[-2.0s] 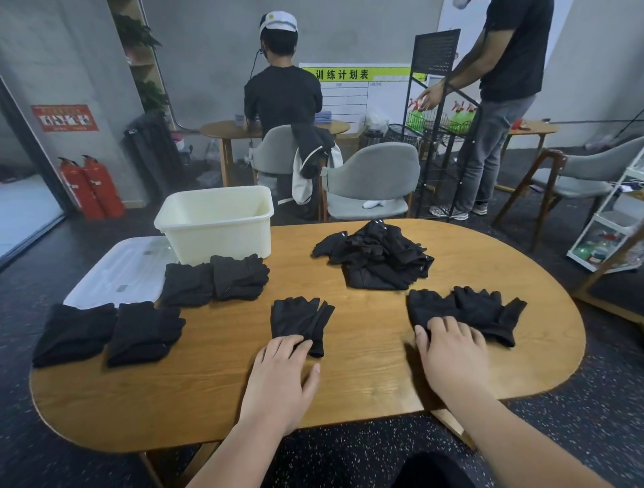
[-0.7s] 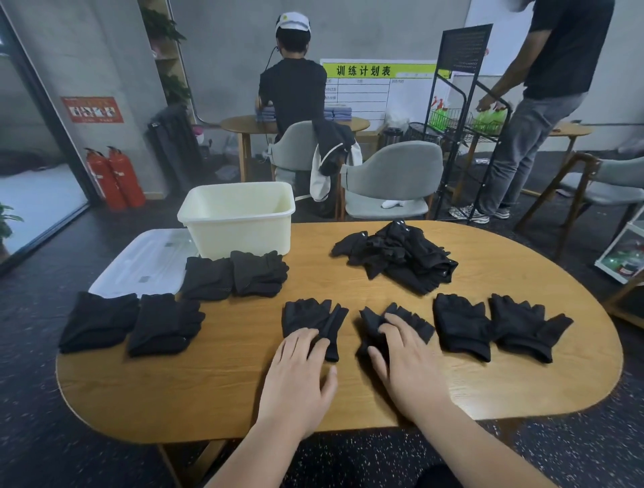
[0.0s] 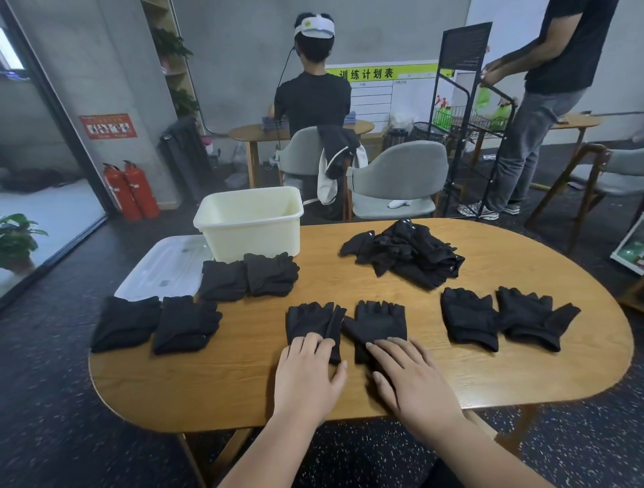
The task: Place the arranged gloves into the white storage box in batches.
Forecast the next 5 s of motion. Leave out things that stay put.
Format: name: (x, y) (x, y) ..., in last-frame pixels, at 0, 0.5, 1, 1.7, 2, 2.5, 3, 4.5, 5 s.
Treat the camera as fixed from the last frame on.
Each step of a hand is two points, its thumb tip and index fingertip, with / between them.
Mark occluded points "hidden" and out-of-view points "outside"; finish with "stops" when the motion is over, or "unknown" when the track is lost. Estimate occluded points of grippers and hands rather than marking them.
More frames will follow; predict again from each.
black fingerless glove: (314, 329) (311, 324) (336, 345) (373, 323) (373, 321) (373, 323) (371, 323) (367, 325) (366, 339)
black fingerless glove: (377, 329) (374, 327) (374, 327) (374, 327) (374, 327) (371, 329) (370, 329) (366, 328) (365, 341)
left hand: (344, 357)/(332, 339) (324, 333)/(324, 332) (323, 329)/(350, 332) (363, 367)/(361, 343) (369, 376)/(363, 348) (369, 378)/(364, 349) (367, 375)/(360, 348) (357, 360)/(354, 338) (352, 361)/(345, 332)
right hand: (376, 370)/(370, 345) (359, 368)/(357, 341) (359, 346)/(358, 332) (387, 338)/(375, 326) (387, 340)/(376, 328) (390, 351)/(378, 337) (389, 364)/(376, 349) (346, 321)/(352, 294) (343, 336)/(345, 305)

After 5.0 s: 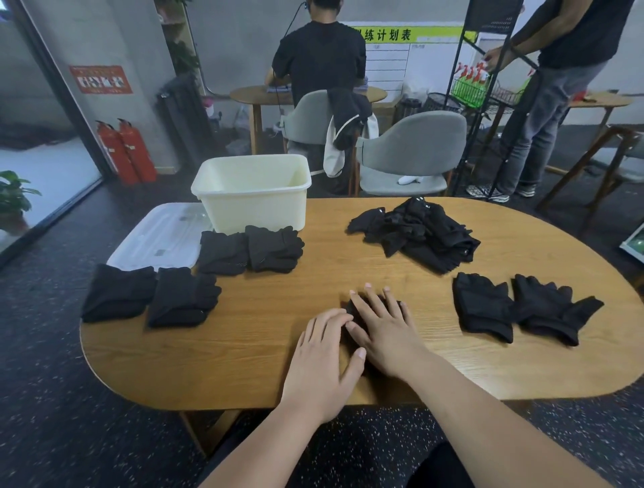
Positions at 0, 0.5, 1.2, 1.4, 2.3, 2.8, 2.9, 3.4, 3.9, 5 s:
black fingerless glove: (374, 324) (376, 331) (373, 325) (374, 334) (367, 339) (371, 332) (371, 331) (370, 330) (357, 333) (236, 310)
black fingerless glove: (374, 327) (376, 333) (373, 327) (374, 335) (367, 340) (371, 333) (371, 332) (370, 331) (357, 334) (237, 311)
left hand: (360, 347)/(353, 317) (372, 357)/(370, 329) (370, 355)/(363, 326) (359, 345)/(351, 326) (343, 337)/(353, 330) (373, 357)/(363, 314) (372, 359)/(363, 314) (372, 364)/(368, 330) (348, 347)/(350, 324) (283, 338)/(255, 301)
right hand: (350, 319)/(353, 287) (399, 342)/(386, 326) (398, 350)/(394, 324) (400, 346)/(397, 324) (383, 356)/(379, 326) (384, 354)/(385, 311) (381, 355)/(382, 313) (386, 352)/(383, 313) (375, 353)/(367, 325) (317, 337)/(317, 311)

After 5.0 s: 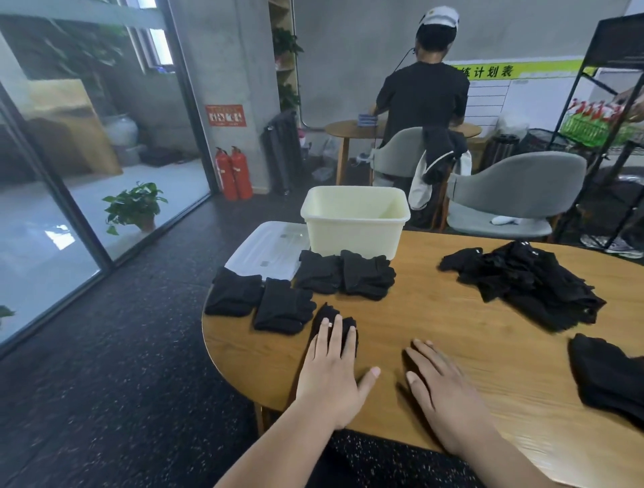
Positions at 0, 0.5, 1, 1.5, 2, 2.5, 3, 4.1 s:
black fingerless glove: (333, 328) (333, 318) (333, 314) (331, 315) (327, 319) stops
black fingerless glove: (334, 329) (334, 319) (334, 315) (332, 316) (328, 320) stops
black fingerless glove: (609, 374) (609, 374) (609, 374) (609, 374) (609, 374) (609, 374) (609, 374) (590, 359)
left hand: (376, 364)/(350, 322) (372, 349)/(347, 312) (371, 346)/(354, 310) (368, 347)/(353, 308) (376, 358)/(352, 316) (394, 351)/(369, 306) (489, 399)/(472, 350) (490, 374)/(471, 335)
right hand: (412, 371)/(409, 344) (411, 373)/(408, 345) (411, 374)/(407, 347) (420, 370)/(411, 343) (433, 381)/(421, 356) (451, 376)/(441, 349) (567, 394)/(578, 375) (554, 334)/(558, 313)

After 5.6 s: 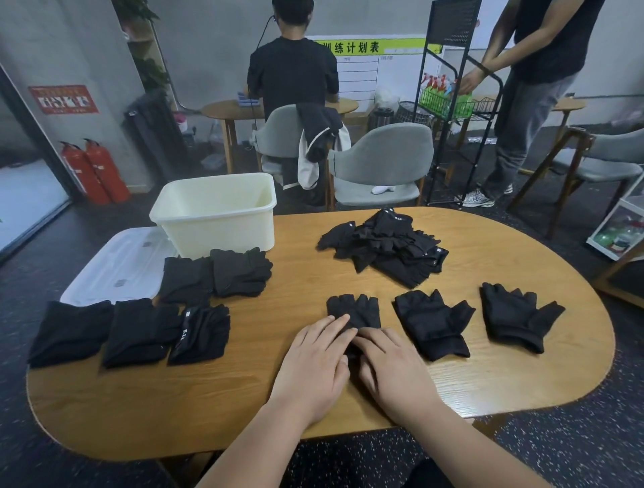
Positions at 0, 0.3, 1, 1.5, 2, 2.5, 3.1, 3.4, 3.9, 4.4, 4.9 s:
black fingerless glove: (433, 323) (433, 323) (433, 323) (433, 323) (432, 322) (412, 324) (382, 292) (338, 323) stops
black fingerless glove: (353, 322) (354, 323) (352, 328) (350, 330) (342, 330) stops
left hand: (345, 352)/(352, 325) (342, 344)/(336, 329) (337, 341)/(335, 313) (343, 347)/(340, 321) (337, 366)/(339, 335) (337, 375)/(338, 344) (335, 377)/(334, 350) (335, 378)/(332, 354) (334, 378)/(331, 359) (333, 376)/(333, 339) (334, 376)/(333, 354)
right hand: (363, 357)/(355, 339) (360, 350)/(355, 341) (359, 347)/(354, 316) (376, 352)/(378, 328) (446, 348)/(472, 345) (428, 341)/(439, 325) (398, 280)/(397, 263) (351, 343)/(341, 323) (358, 337)/(356, 327) (350, 341)/(343, 326) (331, 329)/(332, 307)

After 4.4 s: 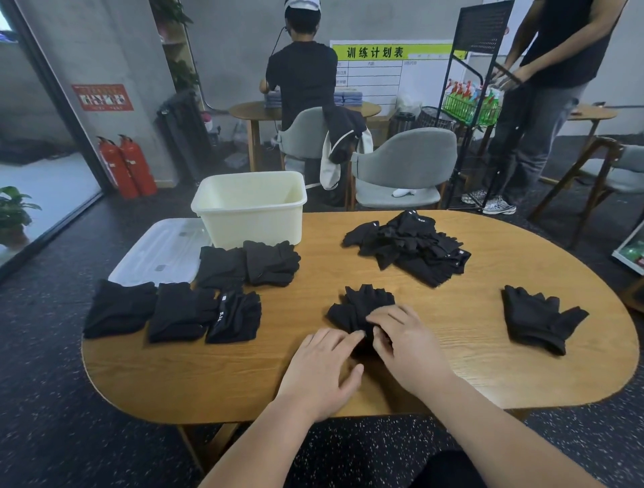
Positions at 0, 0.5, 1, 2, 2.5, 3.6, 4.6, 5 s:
black fingerless glove: (363, 315) (361, 315) (363, 311) (366, 322) (360, 323) (363, 341) (358, 328) (349, 337)
black fingerless glove: (362, 321) (361, 321) (364, 317) (367, 325) (360, 326) (363, 343) (358, 330) (349, 339)
left hand: (360, 361)/(359, 328) (360, 361)/(359, 343) (340, 343)/(340, 332) (363, 360)/(367, 322) (358, 352)/(353, 321) (349, 345)/(352, 333) (363, 359)/(358, 320) (349, 348)/(342, 329)
right hand: (377, 330)/(369, 316) (357, 319)/(357, 299) (345, 311)/(351, 284) (372, 349)/(368, 319) (382, 357)/(377, 329) (380, 340)/(388, 331) (371, 348)/(372, 313) (374, 349)/(365, 334)

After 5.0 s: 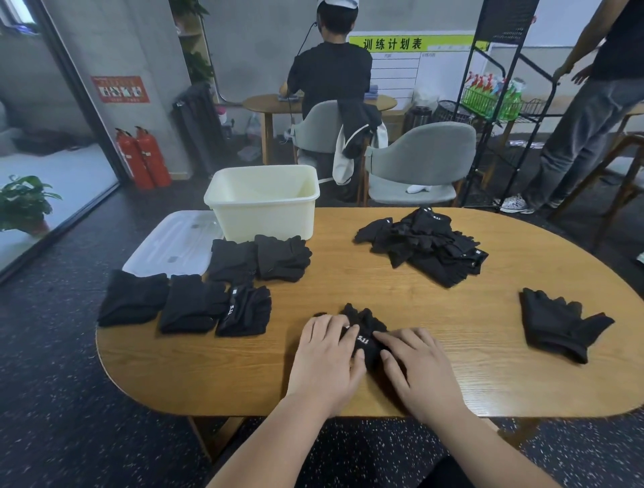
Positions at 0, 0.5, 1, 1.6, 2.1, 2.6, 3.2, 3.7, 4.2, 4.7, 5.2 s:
black fingerless glove: (359, 336) (357, 328) (336, 325) (290, 306) (290, 305) (289, 303) (291, 310) stops
black fingerless glove: (359, 337) (358, 329) (337, 326) (291, 307) (291, 306) (290, 304) (292, 311) stops
black fingerless glove with white logo: hidden hidden hidden hidden hidden hidden (432, 223) (432, 223) (430, 224) (415, 237) (398, 297)
left hand: (360, 347)/(352, 327) (361, 343)/(361, 313) (353, 341)/(343, 306) (315, 328)/(302, 295) (328, 331)/(303, 297) (336, 321)/(312, 282) (387, 325)/(370, 294) (388, 322)/(372, 292) (387, 321)/(372, 294) (387, 322)/(371, 293) (380, 319)/(370, 290)
right hand: (385, 349)/(377, 334) (385, 350)/(374, 326) (390, 345)/(378, 328) (380, 353)/(376, 333) (379, 354)/(376, 335) (379, 351)/(376, 334) (408, 331)/(399, 318) (421, 245)/(427, 230) (415, 245)/(424, 237) (424, 263)/(421, 249) (409, 318)/(401, 311)

